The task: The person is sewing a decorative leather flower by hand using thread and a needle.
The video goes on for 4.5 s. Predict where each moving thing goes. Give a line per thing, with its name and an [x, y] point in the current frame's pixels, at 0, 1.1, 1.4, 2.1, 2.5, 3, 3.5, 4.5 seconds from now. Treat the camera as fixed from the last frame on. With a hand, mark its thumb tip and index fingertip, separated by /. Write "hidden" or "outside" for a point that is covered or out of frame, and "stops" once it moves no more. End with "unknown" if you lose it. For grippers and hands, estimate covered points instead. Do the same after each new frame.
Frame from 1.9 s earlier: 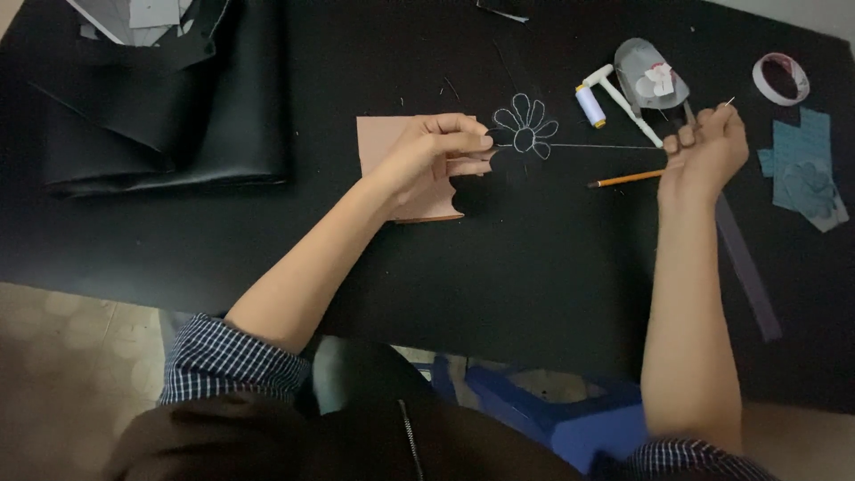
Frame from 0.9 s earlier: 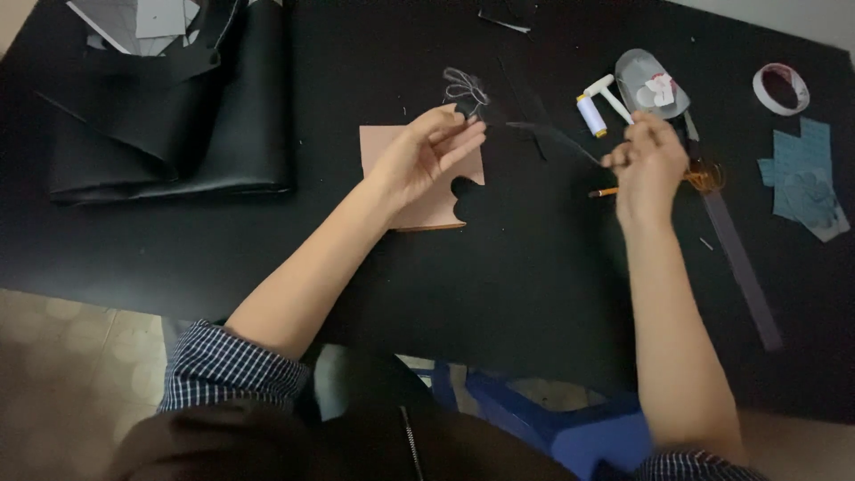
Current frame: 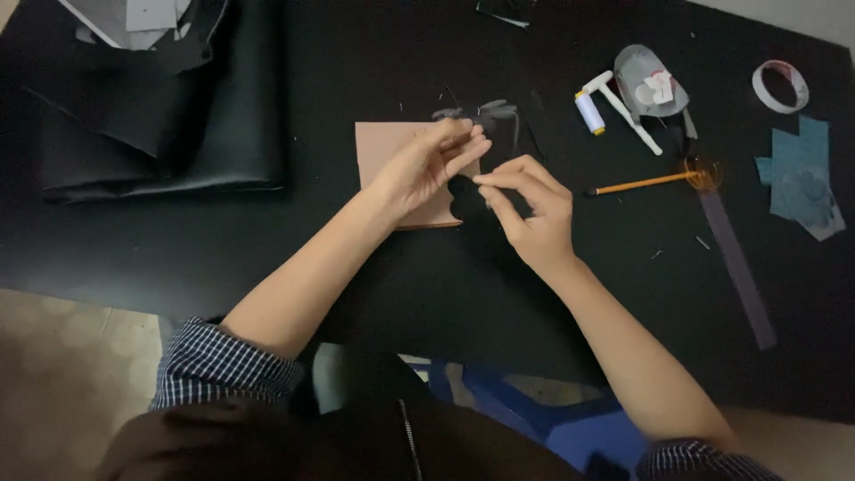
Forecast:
leather flower with white stitching: [481, 120] [498, 135] [498, 137] [495, 139] [500, 139] [511, 146] [504, 145] [500, 137]
sewing needle with white thread: [472, 178] [513, 152] [512, 155] [507, 156] [511, 161] [514, 168] [509, 161] [504, 153]
left hand: [471, 124]/[474, 125] [505, 150]/[507, 156] [501, 152]/[505, 157] [501, 151]/[503, 162] [501, 156]/[504, 162] [508, 163]/[507, 174] [501, 164]/[498, 171] [494, 152]/[491, 158]
right hand: [479, 184]/[475, 181] [518, 155]/[515, 148] [518, 156]/[515, 153] [516, 156]/[512, 153] [517, 160]/[514, 163] [515, 162]/[511, 171] [511, 160]/[510, 164] [508, 154]/[510, 150]

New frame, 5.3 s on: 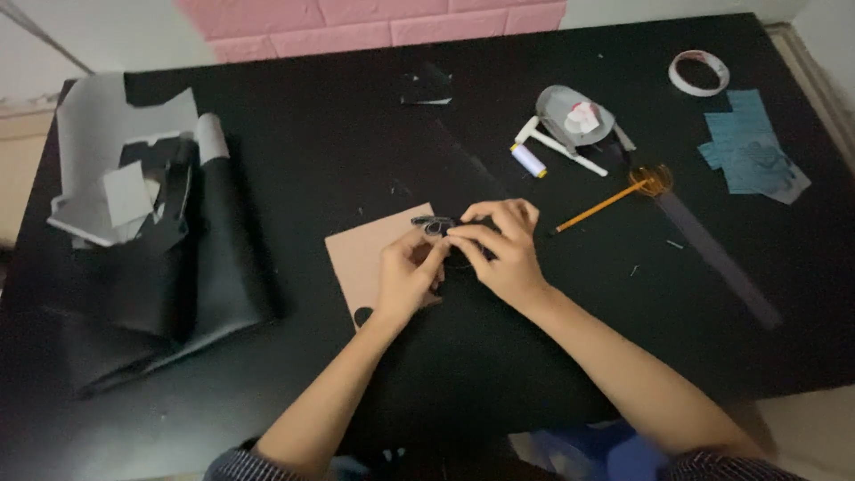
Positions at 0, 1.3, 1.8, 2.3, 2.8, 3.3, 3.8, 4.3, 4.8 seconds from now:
leather flower with white stitching: [437, 227] [413, 158] [460, 186] [471, 193] [418, 165] [448, 175] [471, 191] stops
sewing needle with white thread: [446, 237] [539, 182] [479, 211] [482, 212] [545, 213] [470, 230] [480, 214] stops
left hand: [446, 240]/[445, 249] [415, 175]/[416, 166] [464, 199]/[465, 192] [474, 209]/[477, 198] [414, 182]/[416, 175] [456, 194]/[458, 184] [477, 210]/[476, 199] stops
right hand: [452, 236]/[454, 234] [543, 193]/[543, 183] [490, 223]/[483, 215] [495, 227]/[484, 216] [557, 223]/[551, 212] [485, 226]/[474, 225] [488, 224]/[481, 215] stops

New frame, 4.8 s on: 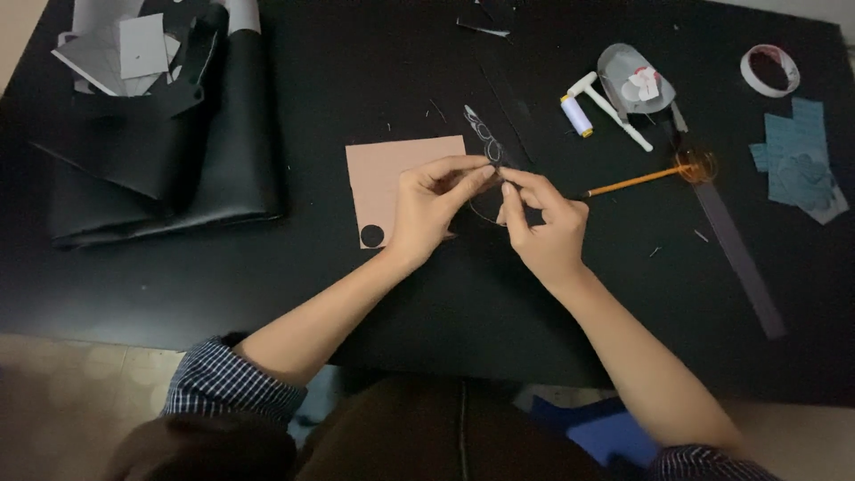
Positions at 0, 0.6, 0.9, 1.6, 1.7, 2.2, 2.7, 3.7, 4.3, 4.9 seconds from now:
leather flower with white stitching: [490, 147] [500, 134] [519, 146] [483, 144] [477, 138] [469, 132] [417, 99] [430, 94] [368, 72] [391, 79]
sewing needle with white thread: [498, 171] [498, 174] [503, 179] [496, 174] [493, 170] [493, 170] [523, 165] [508, 140] [536, 165] [673, 103]
left hand: [497, 169]/[497, 157] [488, 173]/[495, 166] [494, 183]/[503, 175] [486, 170]/[485, 161] [482, 164]/[478, 155] [480, 158]/[471, 149] [425, 117]/[425, 109] [434, 116]/[432, 115] [371, 91]/[368, 87] [391, 95]/[390, 86]
right hand: [507, 182]/[497, 172] [508, 184]/[498, 175] [506, 183]/[499, 182] [504, 181]/[504, 180] [494, 183]/[500, 176] [494, 189]/[500, 177] [525, 191]/[517, 174] [510, 176]/[511, 139] [543, 167]/[534, 185] [683, 104]/[679, 102]

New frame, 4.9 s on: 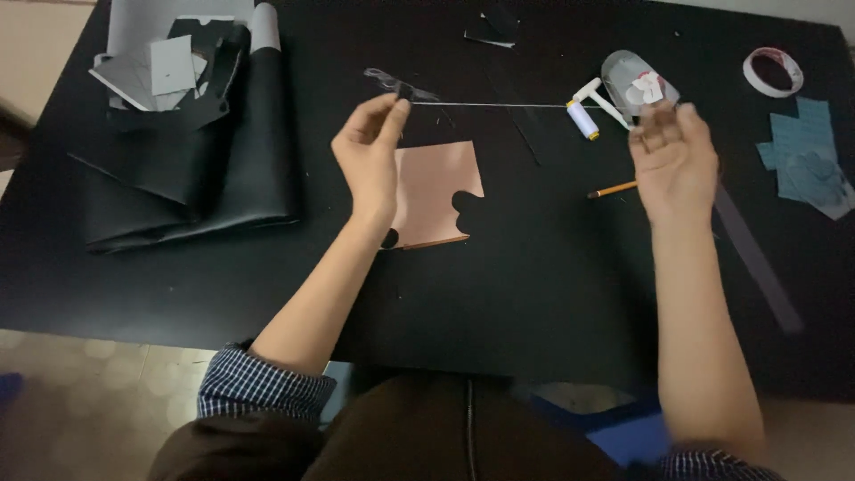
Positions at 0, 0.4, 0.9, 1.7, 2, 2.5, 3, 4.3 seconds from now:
leather flower with white stitching: [402, 90] [450, 119] [485, 140] [493, 149] [490, 149] [491, 174] [499, 148] [486, 145]
sewing needle with white thread: [673, 106] [567, 145] [506, 165] [505, 168] [507, 170] [515, 178] [519, 170] [535, 155]
left hand: [403, 104]/[401, 96] [452, 131]/[445, 122] [493, 161]/[484, 150] [501, 166]/[494, 155] [498, 175]/[495, 160] [513, 187]/[512, 179] [495, 162]/[495, 151] [480, 163]/[481, 162]
right hand: [682, 106]/[678, 104] [579, 149]/[564, 148] [508, 183]/[504, 170] [513, 184]/[506, 171] [513, 182]/[507, 171] [523, 173]/[516, 159] [522, 177]/[510, 174] [549, 159]/[547, 162]

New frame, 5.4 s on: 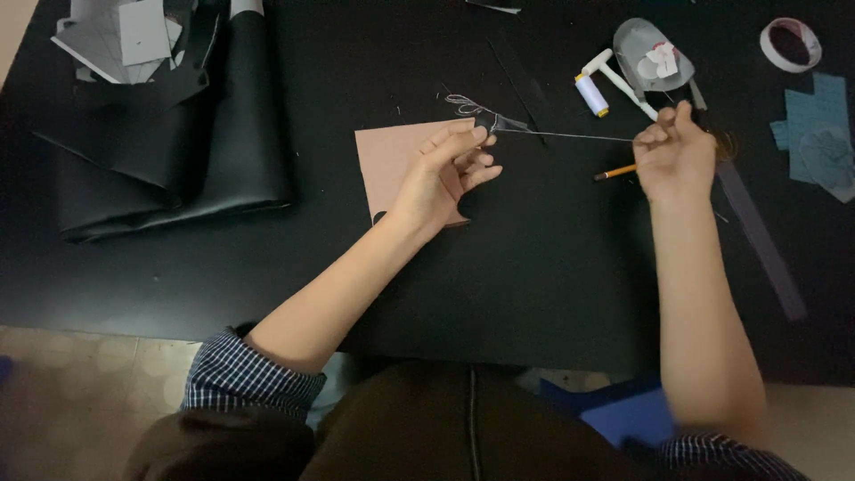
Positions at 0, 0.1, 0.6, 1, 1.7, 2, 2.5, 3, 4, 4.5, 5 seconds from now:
leather flower with white stitching: [486, 116] [483, 116] [480, 110] [490, 123] [512, 141] [512, 142] [515, 150] [517, 155] [507, 146] [501, 151] [427, 98]
sewing needle with white thread: [671, 99] [674, 98] [712, 94] [564, 130] [521, 154] [520, 156] [523, 164] [525, 169] [516, 154] [516, 166] [564, 160]
left hand: [479, 134]/[482, 130] [475, 129]/[482, 129] [475, 123]/[482, 123] [490, 138]/[488, 144] [507, 152]/[511, 155] [507, 153]/[511, 157] [508, 164]/[511, 167] [511, 169]/[515, 169] [510, 163]/[507, 159] [504, 171]/[502, 165] [447, 112]/[443, 115]
right hand: [679, 110]/[683, 99] [685, 109]/[685, 98] [725, 98]/[720, 96] [564, 137]/[566, 127] [528, 154]/[529, 155] [528, 153]/[527, 155] [529, 156]/[530, 162] [525, 160]/[526, 166] [520, 154]/[523, 147] [523, 159]/[524, 166] [572, 152]/[564, 152]

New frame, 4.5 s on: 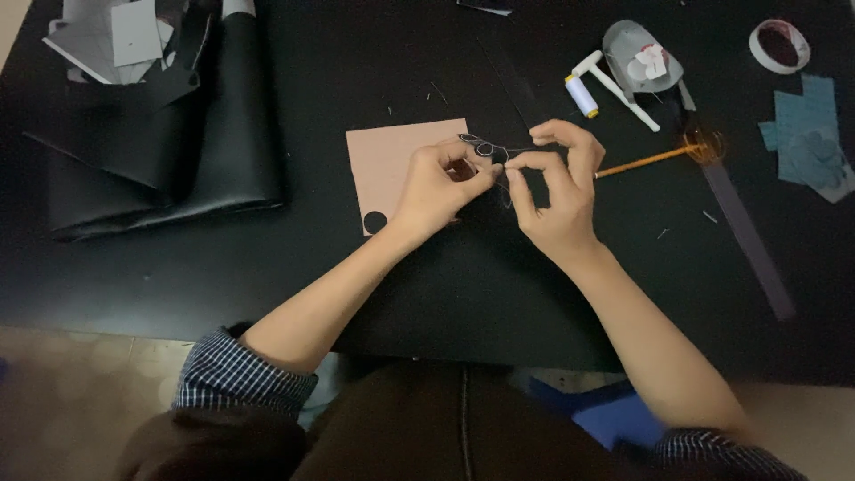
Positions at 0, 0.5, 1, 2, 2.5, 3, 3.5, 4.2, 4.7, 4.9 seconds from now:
leather flower with white stitching: [492, 151] [417, 98] [353, 75] [486, 132] [486, 133] [485, 133] [484, 131] [491, 137] [483, 140] [476, 136]
sewing needle with white thread: [505, 166] [551, 159] [558, 144] [511, 149] [504, 155] [502, 153] [506, 156] [504, 162] [500, 157] [496, 157]
left hand: [494, 171]/[492, 165] [438, 112]/[433, 115] [376, 82]/[374, 93] [502, 147]/[495, 134] [502, 153]/[497, 143] [494, 153]/[490, 141] [487, 156]/[493, 144] [489, 164]/[494, 161] [485, 158]/[491, 152] [479, 161]/[484, 153]
right hand: [512, 159]/[513, 166] [558, 151]/[551, 151] [566, 146]/[559, 150] [518, 160]/[515, 152] [512, 165]/[502, 153] [511, 165]/[501, 155] [510, 166]/[502, 154] [509, 168]/[498, 161] [506, 163]/[500, 158] [511, 161]/[497, 153]

